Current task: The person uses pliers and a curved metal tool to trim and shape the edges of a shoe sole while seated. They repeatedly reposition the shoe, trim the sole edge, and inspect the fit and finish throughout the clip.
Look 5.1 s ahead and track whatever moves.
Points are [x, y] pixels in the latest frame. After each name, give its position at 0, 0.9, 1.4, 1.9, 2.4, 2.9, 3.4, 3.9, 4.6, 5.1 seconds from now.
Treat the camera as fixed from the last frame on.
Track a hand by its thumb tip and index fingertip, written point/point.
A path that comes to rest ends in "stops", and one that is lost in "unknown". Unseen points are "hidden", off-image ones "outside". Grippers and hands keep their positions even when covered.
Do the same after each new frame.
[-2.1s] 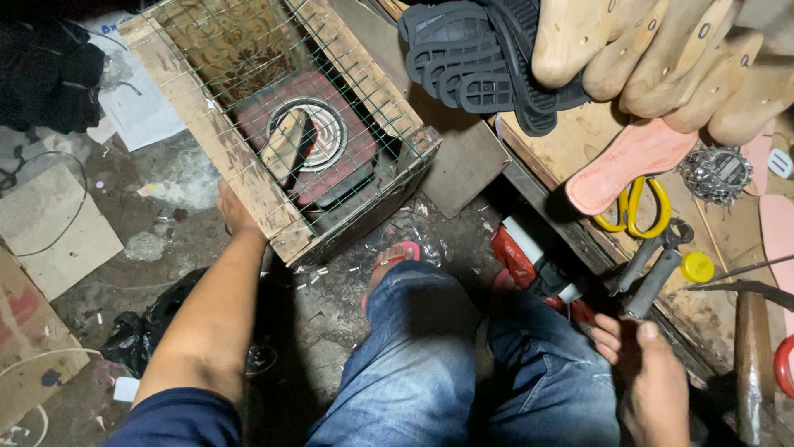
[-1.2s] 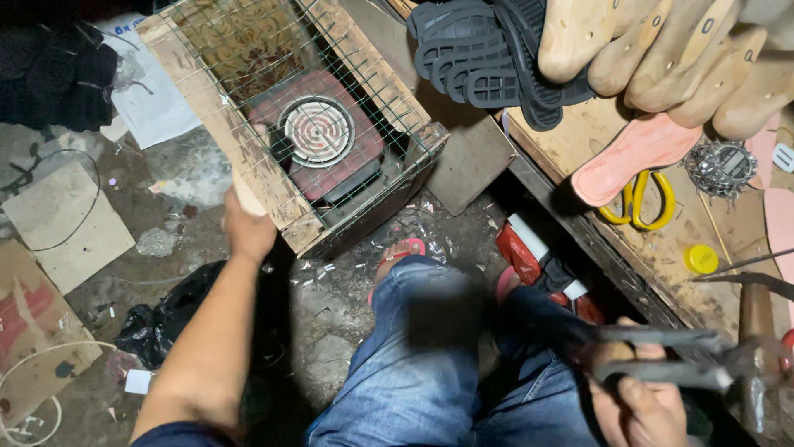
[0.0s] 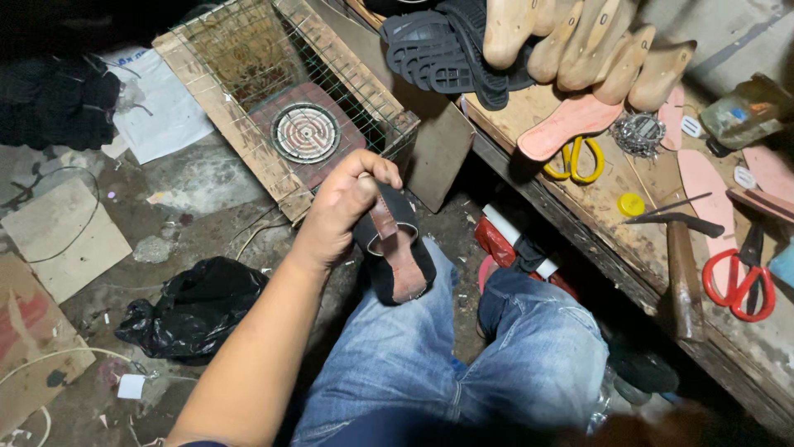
black shoe with pink insole on a wooden last: [392, 242] [447, 279] [429, 265] [406, 264] [404, 265] [408, 263] [419, 270] [402, 268] [398, 272] [397, 272]
gray-handled pincer pliers: hidden [477, 349] [462, 333] [438, 325] [422, 322] [438, 305] [459, 317] [436, 303] [430, 310] [428, 308]
left hand: [367, 188]/[386, 178] [454, 250]/[452, 253] [421, 230]/[420, 238] [400, 285]/[404, 229] [390, 284]/[404, 231] [402, 281]/[411, 231] [412, 294]/[427, 243] [396, 286]/[408, 244] [390, 286]/[398, 244] [391, 284]/[399, 242]
right hand: [543, 407]/[521, 340] [469, 365]/[475, 328] [462, 352]/[472, 334] [441, 349]/[457, 333] [422, 362]/[402, 340] [422, 316]/[431, 282] [484, 341]/[469, 285] [442, 329]/[434, 279] [428, 331]/[433, 284] [423, 333]/[424, 280]

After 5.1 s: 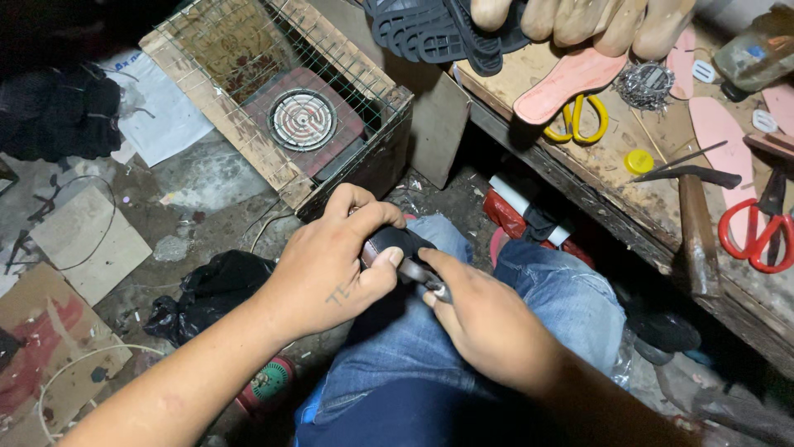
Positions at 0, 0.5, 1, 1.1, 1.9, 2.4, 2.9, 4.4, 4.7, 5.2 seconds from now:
black shoe with pink insole on a wooden last: [397, 250] [400, 251] [404, 254] [399, 251] [391, 254] [384, 255] [409, 251] [500, 287] [493, 284] [504, 282]
gray-handled pincer pliers: [433, 283] [424, 313] [428, 297] [422, 292] [407, 295] [396, 294] [420, 325] hidden hidden hidden
wooden-handled hammer with curved metal head: [696, 220] [696, 220] [696, 220] [696, 220] [696, 220] [696, 220] [696, 220] [615, 274] [572, 320] [513, 292]
left hand: [392, 262]/[397, 219] [385, 262]/[396, 223] [403, 270]/[406, 234] [399, 262]/[402, 226] [386, 270]/[381, 231] [374, 271]/[369, 230] [359, 244]/[365, 223] [452, 305]/[454, 243] stops
right hand: [430, 307]/[427, 256] [411, 344]/[396, 312] [413, 309]/[415, 283] [409, 303]/[413, 275] [389, 301]/[402, 285] [372, 309]/[378, 306] [419, 349]/[424, 320] [591, 319]/[589, 301] [518, 325]/[530, 315] [524, 332]/[535, 308]

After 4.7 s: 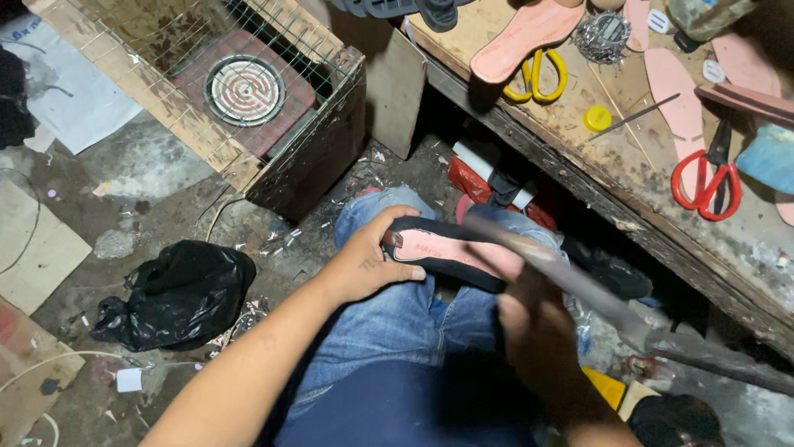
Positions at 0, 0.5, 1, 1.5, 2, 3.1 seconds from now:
black shoe with pink insole on a wooden last: [462, 253] [472, 250] [457, 250] [476, 257] [424, 262] [470, 289]
gray-handled pincer pliers: hidden hidden [478, 356] [478, 356] [478, 356] [539, 286]
wooden-handled hammer with curved metal head: [540, 283] [480, 260] [511, 252] [574, 211] [653, 163] [652, 179]
left hand: [420, 279]/[418, 219] [421, 278]/[420, 219] [423, 275]/[424, 216] [423, 277]/[424, 217] [393, 255]/[391, 183] [505, 292]/[519, 235]
right hand: [488, 292]/[499, 281] [494, 299]/[503, 274] [509, 292]/[525, 265] [548, 239]/[573, 204] [638, 195]/[675, 166] [528, 307]/[540, 279]

